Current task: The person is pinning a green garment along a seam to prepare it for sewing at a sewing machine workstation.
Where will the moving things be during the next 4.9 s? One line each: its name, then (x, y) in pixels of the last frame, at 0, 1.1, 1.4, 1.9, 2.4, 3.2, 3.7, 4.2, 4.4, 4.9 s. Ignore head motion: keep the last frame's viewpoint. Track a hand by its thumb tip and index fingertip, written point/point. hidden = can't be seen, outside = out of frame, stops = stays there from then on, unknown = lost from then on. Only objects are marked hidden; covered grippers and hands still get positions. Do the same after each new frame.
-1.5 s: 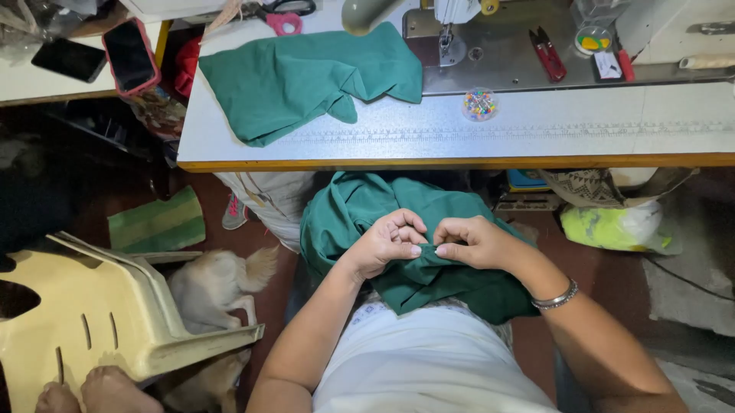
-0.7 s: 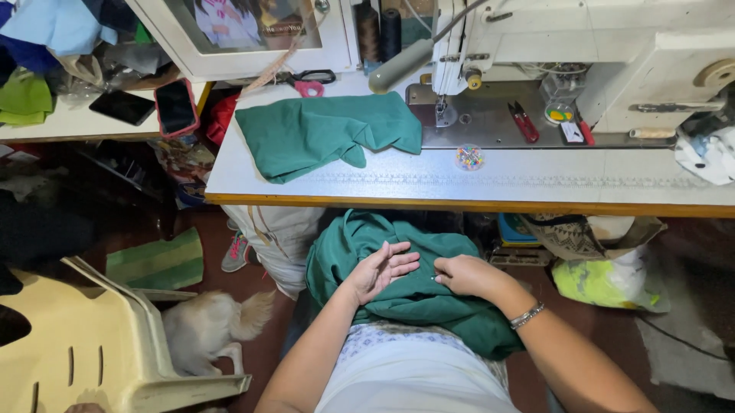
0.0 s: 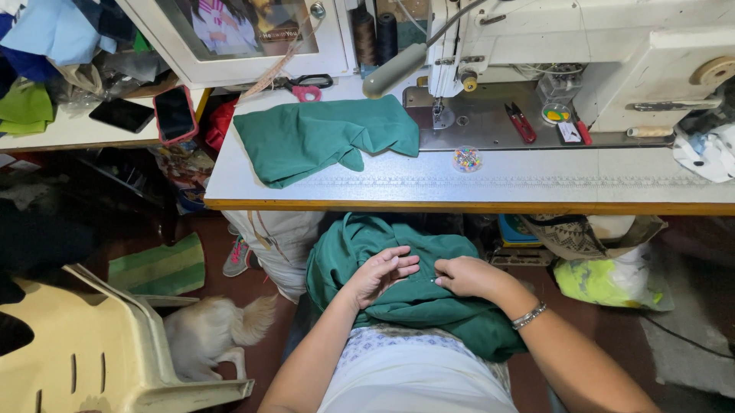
left hand: (399, 257)/(410, 247) (409, 267)/(414, 250) (421, 280)/(421, 255) (428, 280)/(430, 258) (410, 267)/(412, 262) (397, 264)/(405, 253) (414, 272)/(417, 249) (415, 271)/(419, 250) stops
right hand: (439, 281)/(436, 280) (439, 279)/(438, 281) (439, 280)/(438, 281) (442, 260)/(450, 265) (436, 273)/(440, 257) (441, 263)/(442, 261) (439, 264)/(437, 260) (439, 265)/(437, 262) (438, 264)/(439, 262) (437, 265)/(451, 269)

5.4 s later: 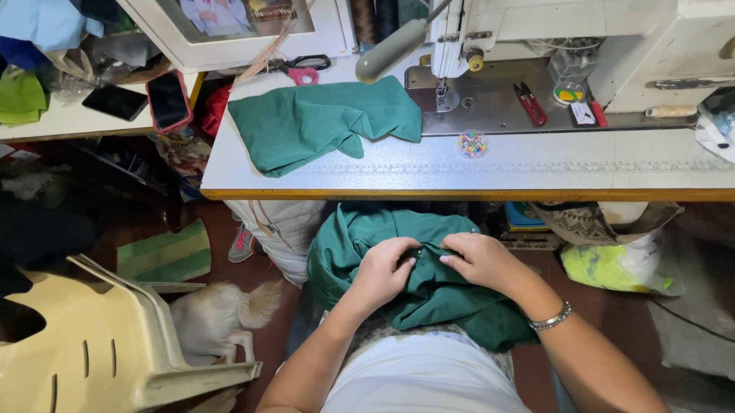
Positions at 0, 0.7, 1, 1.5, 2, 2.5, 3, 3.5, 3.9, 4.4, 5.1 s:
large dark green garment: (419, 272) (419, 270) (419, 272) (421, 265) (427, 262) (438, 253) (422, 261) (420, 262) (425, 262) stops
left hand: (414, 261)/(421, 244) (406, 253)/(409, 236) (428, 260)/(430, 244) (398, 260)/(402, 242) (371, 264)/(364, 231) (340, 216)/(347, 212) (452, 303)/(455, 295) (460, 322)/(458, 283) (439, 288)/(419, 280) (417, 277)/(405, 280) (448, 301)/(440, 283)
right hand: (442, 256)/(451, 259) (451, 246)/(449, 239) (439, 262)/(432, 254) (480, 230)/(474, 226) (529, 225)/(521, 222) (565, 274)/(561, 257) (493, 253)/(489, 247) (479, 259)/(476, 253) (487, 252)/(485, 247) (496, 244)/(494, 240) (488, 246)/(486, 243)

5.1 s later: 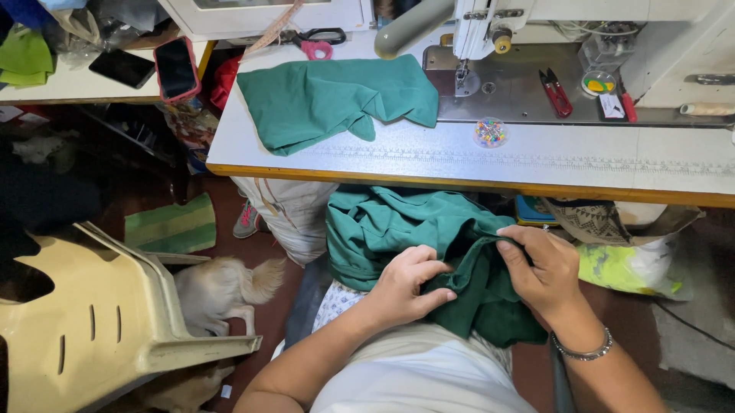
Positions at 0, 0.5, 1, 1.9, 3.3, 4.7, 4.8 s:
left hand: (456, 291)/(449, 273) (418, 254)/(410, 259) (412, 248)/(401, 256) (413, 251)/(405, 252) (414, 252)/(405, 253) (418, 256)/(409, 257) (418, 256)/(409, 258)

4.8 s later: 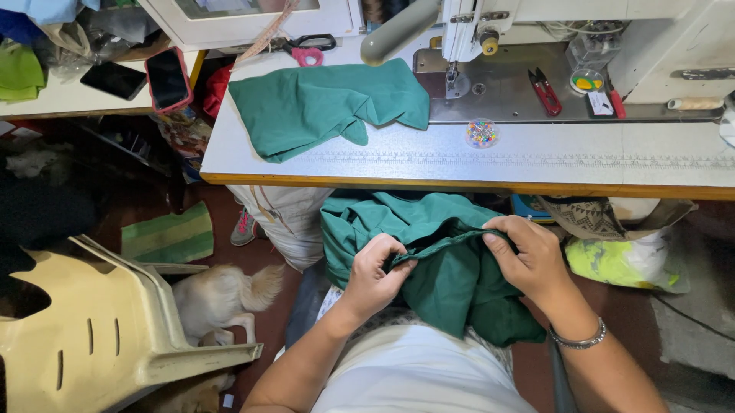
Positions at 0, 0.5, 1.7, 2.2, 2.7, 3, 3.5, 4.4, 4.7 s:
left hand: (413, 257)/(404, 259) (415, 259)/(405, 259) (412, 258)/(405, 256) (403, 251)/(392, 252) (411, 261)/(395, 263) (398, 252)/(383, 268) (402, 271)/(431, 261) (408, 275)/(430, 268) (409, 281)/(426, 273)
right hand: (486, 231)/(485, 224) (481, 230)/(479, 223) (479, 231)/(476, 223) (488, 222)/(485, 217) (496, 219)/(491, 216) (492, 220)/(486, 220) (485, 224)/(479, 223) (491, 220)/(484, 220) (490, 221)/(484, 220)

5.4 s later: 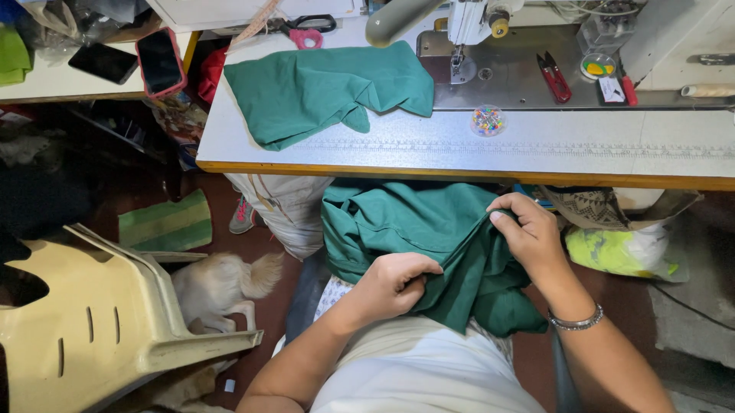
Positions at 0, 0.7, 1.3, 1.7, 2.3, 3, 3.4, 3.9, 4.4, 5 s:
left hand: (419, 274)/(443, 271) (424, 280)/(445, 278) (417, 278)/(445, 271) (420, 280)/(447, 270) (426, 256)/(429, 256) (418, 266)/(425, 253) (429, 283)/(421, 284) (433, 294)/(424, 296) (419, 285)/(410, 286) (408, 283)/(401, 282)
right hand: (495, 208)/(488, 208) (493, 209)/(486, 207) (497, 208)/(490, 205) (496, 207)/(488, 206) (490, 214)/(485, 213) (480, 226)/(476, 223) (481, 221)/(477, 218) (471, 227)/(468, 225) (472, 229)/(464, 223) (467, 234)/(464, 228)

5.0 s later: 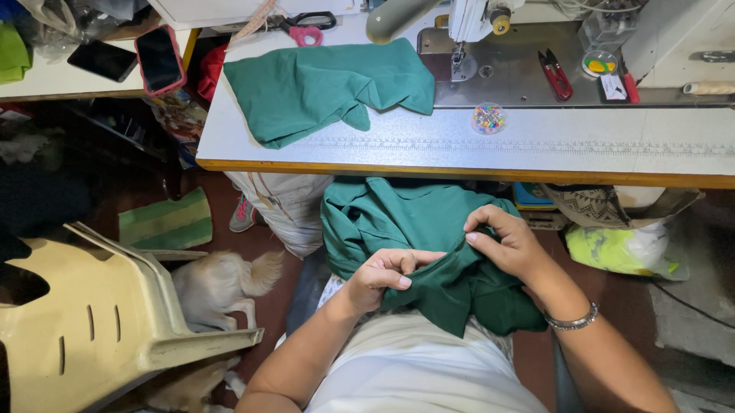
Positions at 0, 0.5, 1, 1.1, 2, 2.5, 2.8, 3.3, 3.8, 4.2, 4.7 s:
left hand: (409, 284)/(401, 283) (407, 284)/(398, 283) (408, 285)/(399, 282) (409, 284)/(400, 282) (412, 284)/(402, 284) (416, 285)/(407, 285) (417, 285)/(409, 286) (417, 285)/(410, 285) stops
right hand: (468, 235)/(465, 228) (464, 239)/(450, 234) (457, 256)/(448, 245) (461, 248)/(452, 245) (455, 251)/(449, 250) (459, 243)/(457, 252) (457, 244)/(455, 251) (454, 243)/(454, 252) (454, 241)/(454, 249) (455, 242)/(452, 249) (454, 241)/(450, 241)

